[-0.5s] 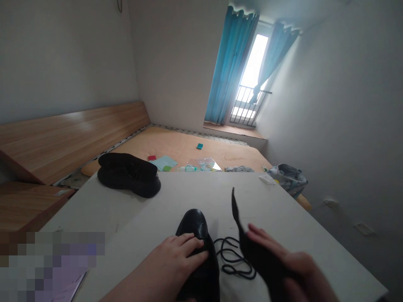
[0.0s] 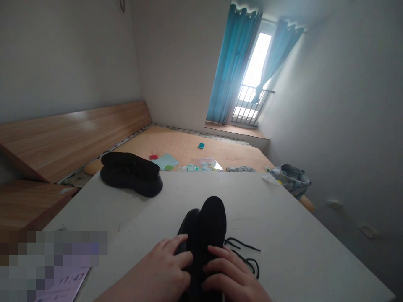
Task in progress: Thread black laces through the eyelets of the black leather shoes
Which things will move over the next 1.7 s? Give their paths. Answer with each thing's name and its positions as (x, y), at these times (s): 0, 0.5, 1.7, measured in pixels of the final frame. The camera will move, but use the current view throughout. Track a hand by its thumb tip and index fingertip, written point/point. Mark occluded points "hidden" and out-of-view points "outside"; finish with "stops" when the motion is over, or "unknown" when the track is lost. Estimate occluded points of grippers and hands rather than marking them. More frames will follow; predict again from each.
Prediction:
black leather shoe: (186, 239) (184, 248) (185, 240)
black shoelace: (242, 256) (242, 256) (251, 246)
black insole: (208, 243) (203, 246) (206, 254)
left hand: (186, 299)/(199, 301) (176, 269)/(187, 280) (193, 281)/(203, 252)
right hand: (212, 293)/(203, 288) (218, 298)/(211, 292) (253, 247)/(248, 260)

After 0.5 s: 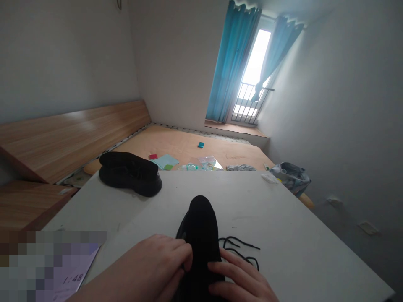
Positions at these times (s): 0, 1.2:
black leather shoe: (182, 247) (183, 239)
black shoelace: (241, 253) (249, 244)
black insole: (201, 245) (205, 253)
left hand: (174, 269)/(185, 279) (192, 280)/(202, 251)
right hand: (217, 297)/(210, 290) (252, 245)/(247, 258)

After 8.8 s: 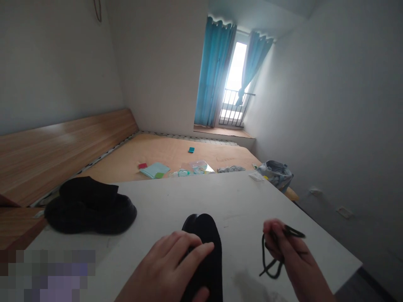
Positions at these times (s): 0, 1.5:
black leather shoe: (188, 235) (195, 268)
black shoelace: (276, 247) (239, 244)
black insole: (207, 256) (214, 253)
left hand: (190, 276)/(210, 248) (189, 251)/(188, 265)
right hand: (264, 232)/(254, 237) (216, 270)/(219, 268)

